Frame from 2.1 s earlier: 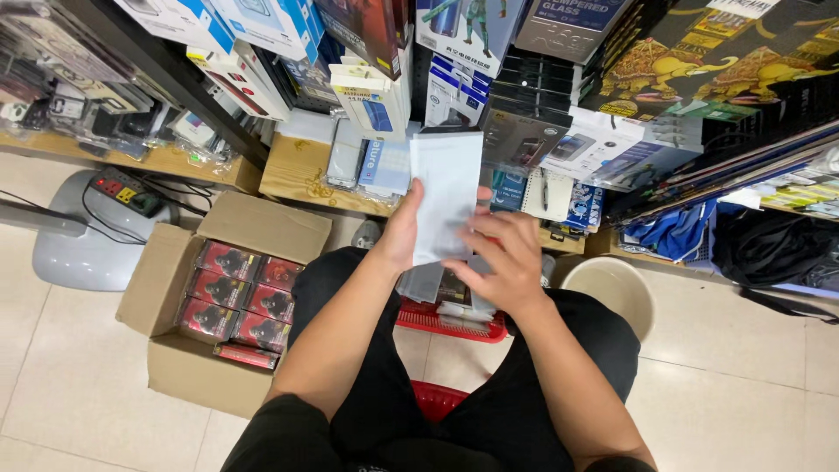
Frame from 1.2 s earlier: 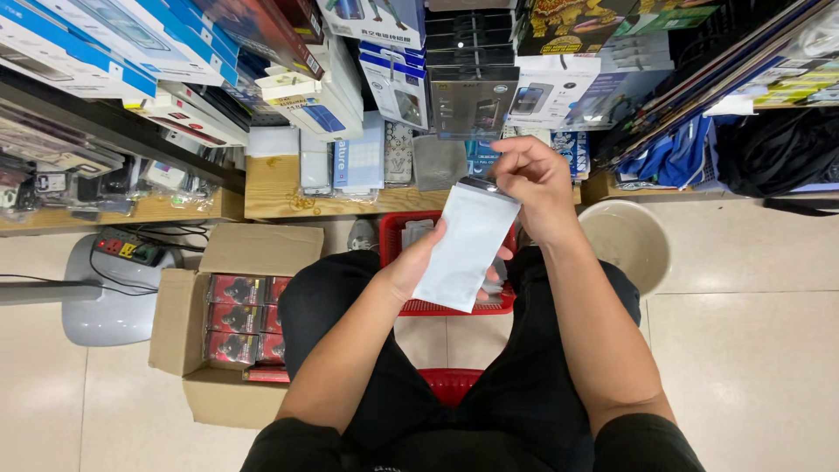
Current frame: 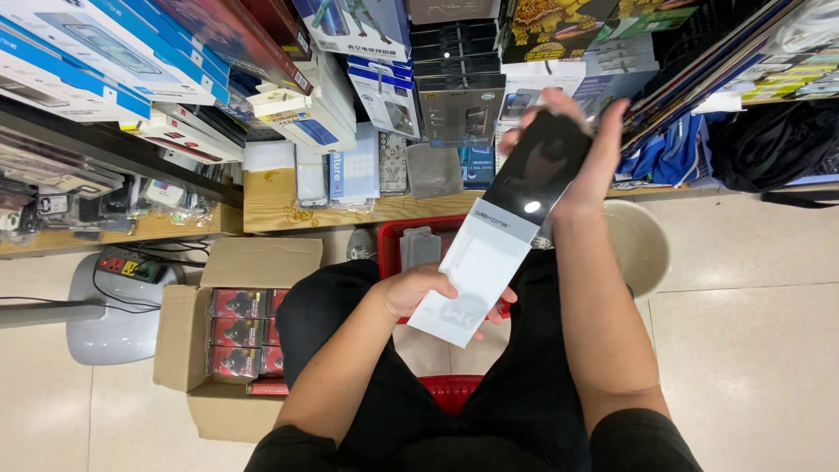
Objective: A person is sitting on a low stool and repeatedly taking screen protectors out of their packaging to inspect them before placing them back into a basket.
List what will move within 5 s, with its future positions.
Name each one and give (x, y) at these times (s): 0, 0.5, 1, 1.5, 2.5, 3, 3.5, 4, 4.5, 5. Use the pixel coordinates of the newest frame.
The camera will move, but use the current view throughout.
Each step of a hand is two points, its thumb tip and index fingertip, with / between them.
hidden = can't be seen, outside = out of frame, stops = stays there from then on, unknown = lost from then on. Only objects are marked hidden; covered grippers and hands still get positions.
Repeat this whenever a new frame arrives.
white paper sleeve: (473, 273) (437, 233) (396, 209) (393, 208) (332, 181) (391, 195) (320, 179) (330, 200) (399, 213) (390, 205)
black glass screen protector: (532, 181) (469, 227) (421, 221) (419, 223) (367, 196) (416, 219) (352, 194) (344, 192) (424, 226) (415, 216)
left hand: (453, 292)/(504, 273) (431, 216)/(469, 220) (385, 213)/(450, 208) (395, 214)/(439, 208) (333, 189)/(375, 167) (398, 208)/(429, 194) (308, 181)/(373, 159) (304, 182)/(355, 158) (389, 207)/(424, 200) (393, 202)/(423, 192)
right hand: (617, 106)/(527, 97) (534, 131)/(465, 149) (477, 213)/(452, 145) (443, 231)/(432, 158) (415, 278)/(384, 220) (428, 236)/(417, 167) (378, 308)/(350, 257) (412, 290)/(382, 244) (447, 233)/(435, 163) (429, 257)/(414, 180)

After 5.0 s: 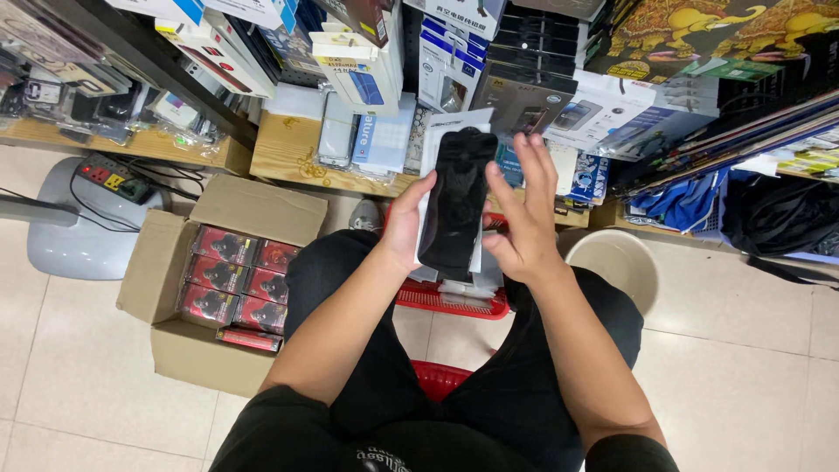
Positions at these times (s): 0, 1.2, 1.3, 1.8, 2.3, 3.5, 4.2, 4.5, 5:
white paper sleeve: (435, 184) (401, 185) (401, 196) (404, 168) (450, 186) (428, 172) (433, 173) (431, 175) (460, 190)
black glass screen protector: (458, 201) (419, 167) (417, 166) (432, 172) (474, 188) (581, 225) (587, 203) (581, 207) (560, 189)
left hand: (440, 181)/(470, 179) (387, 146)/(434, 136) (381, 142)/(431, 134) (419, 156)/(416, 132) (477, 234)/(461, 147) (458, 190)/(425, 143) (455, 188)/(428, 146) (454, 188)/(427, 145) (483, 208)/(460, 160)
right hand: (484, 244)/(489, 164) (431, 286)/(416, 230) (435, 281)/(419, 226) (454, 289)/(432, 231) (502, 287)/(464, 219) (651, 188)/(610, 131) (660, 175)/(629, 121) (651, 174)/(628, 123) (626, 173)/(595, 120)

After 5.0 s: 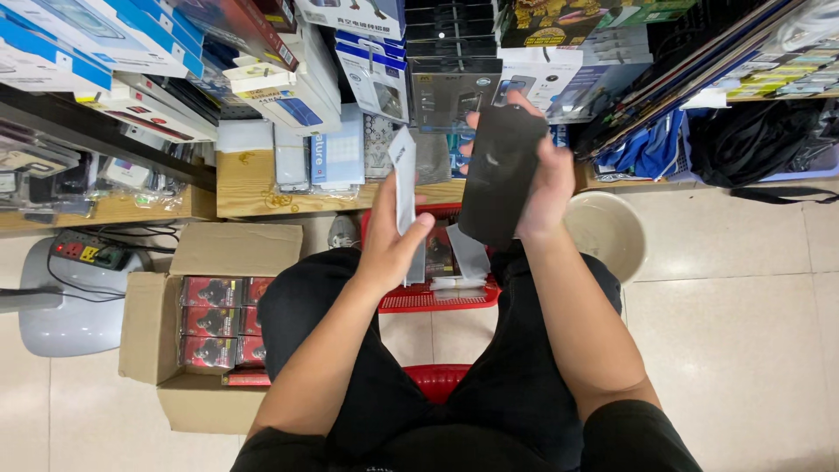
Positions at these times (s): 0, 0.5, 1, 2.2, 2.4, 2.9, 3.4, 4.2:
white paper sleeve: (404, 197) (356, 253) (406, 305) (182, 305) (222, 282) (399, 266) (432, 272) (268, 289)
black glass screen protector: (501, 174) (444, 197) (474, 231) (474, 230) (518, 203) (528, 193) (513, 194) (428, 213)
left hand: (427, 210)/(399, 166) (440, 222)/(434, 176) (437, 218)/(495, 249) (406, 190)/(409, 191) (420, 209)/(418, 208) (457, 247)/(448, 253) (471, 258)/(462, 264) (429, 214)/(428, 210)
right hand: (558, 145)/(518, 98) (462, 172)/(474, 120) (546, 160)/(463, 145) (507, 157)/(451, 160) (589, 127)/(516, 120) (610, 118)/(529, 110) (578, 116)/(498, 124) (476, 151)/(416, 160)

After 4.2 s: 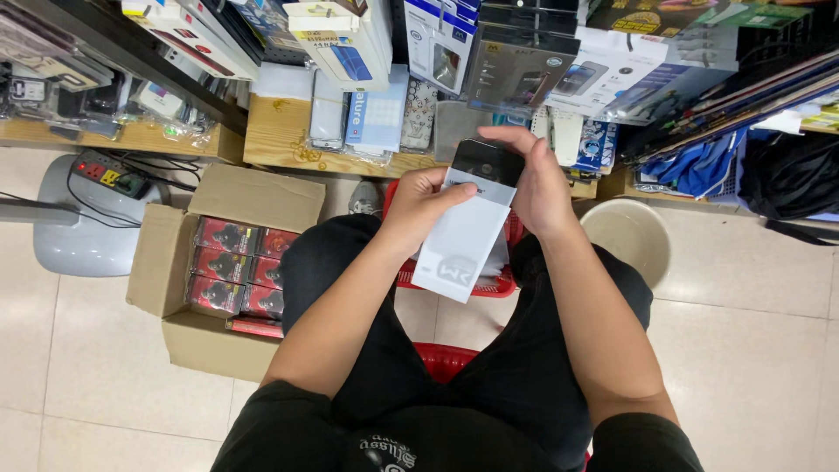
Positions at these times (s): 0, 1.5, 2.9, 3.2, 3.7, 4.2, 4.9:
white paper sleeve: hidden (439, 214) (415, 245) stops
white paper sleeve: (491, 230) (491, 230) (474, 211) (451, 176) (433, 184) (433, 182) (451, 196)
black glass screen protector: hidden hidden hidden hidden hidden (436, 106) (457, 113)
left hand: (478, 191)/(475, 186) (398, 133)/(380, 105) (419, 143)/(408, 117) (432, 137)/(442, 117) (413, 130)/(465, 110) (410, 131)/(477, 138) (415, 135)/(485, 147)
right hand: (548, 131)/(476, 131) (460, 220)/(461, 214) (490, 210)/(492, 207) (461, 177)/(464, 170) (434, 214)/(436, 219) (437, 225)/(436, 212) (488, 195)/(480, 178)

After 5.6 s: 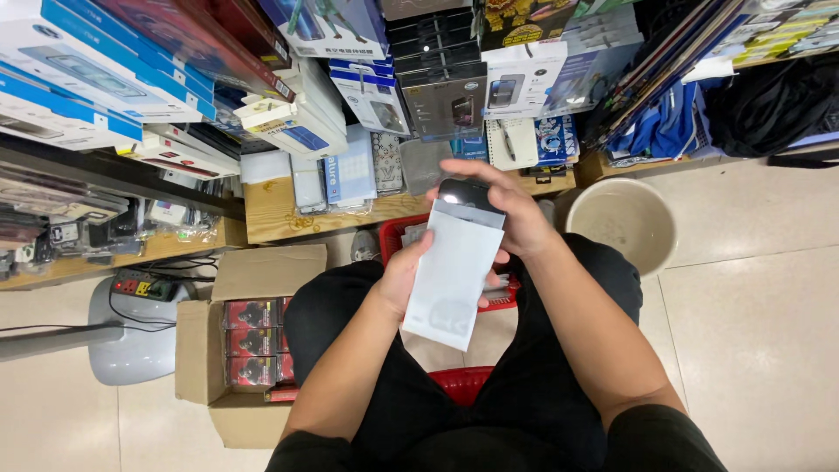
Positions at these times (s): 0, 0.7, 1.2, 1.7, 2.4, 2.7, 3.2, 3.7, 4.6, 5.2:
white paper sleeve: (454, 275) (451, 282) (432, 251) (389, 243) (393, 236) (347, 221) (414, 249) (401, 241) (367, 228) (360, 234)
black glass screen protector: (467, 210) (544, 163) (441, 236) (398, 228) (389, 217) (345, 201) (427, 234) (418, 227) (376, 208) (355, 204)
left hand: (436, 225)/(485, 228) (451, 264)/(501, 248) (407, 194)/(470, 207) (363, 206)/(422, 196) (357, 204)/(390, 181) (307, 191)/(353, 164) (411, 220)/(443, 203) (403, 208)/(430, 192) (342, 188)/(392, 172) (308, 181)/(369, 168)
right hand: (495, 191)/(444, 159) (637, 99)/(573, 80) (485, 155)/(433, 159) (460, 208)/(445, 153) (408, 266)/(385, 209) (396, 317)/(366, 270) (419, 234)/(412, 164) (412, 260)/(391, 194) (395, 285)/(369, 228) (411, 313)/(376, 264)

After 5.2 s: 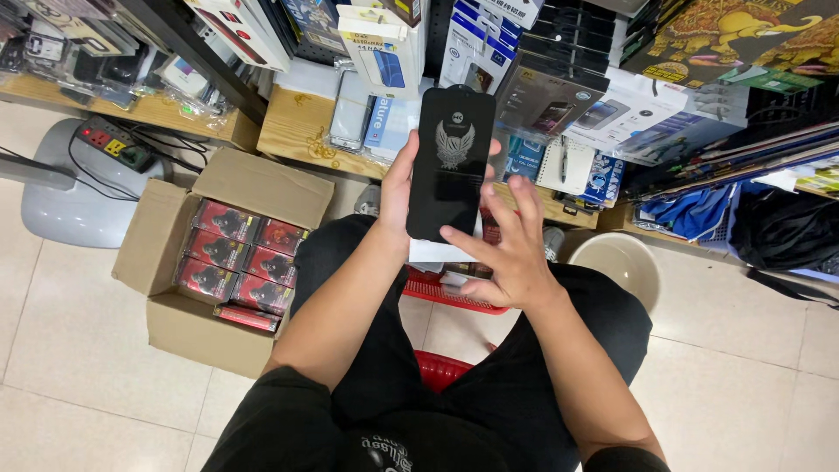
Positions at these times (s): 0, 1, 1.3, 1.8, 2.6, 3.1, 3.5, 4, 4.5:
white paper sleeve: (442, 197) (459, 208) (481, 239) (470, 228) (426, 182) (430, 182) (469, 191) (493, 215) (499, 222)
black glass screen protector: (451, 165) (479, 195) (503, 231) (503, 226) (446, 156) (450, 178) (494, 190) (520, 211) (529, 214)
left hand: (415, 119)/(482, 135) (459, 154)/(512, 170) (497, 199)/(544, 207) (488, 195)/(526, 205) (428, 135)/(440, 115) (440, 131)/(422, 105) (489, 187)/(468, 119) (525, 261)/(503, 143) (526, 274)/(523, 164)
right hand: (461, 295)/(442, 234) (447, 299)/(429, 244) (513, 250)/(500, 181) (495, 251)/(503, 175) (460, 297)/(449, 226) (466, 278)/(453, 218) (514, 271)/(486, 206) (554, 268)/(521, 194) (530, 206)/(557, 145)

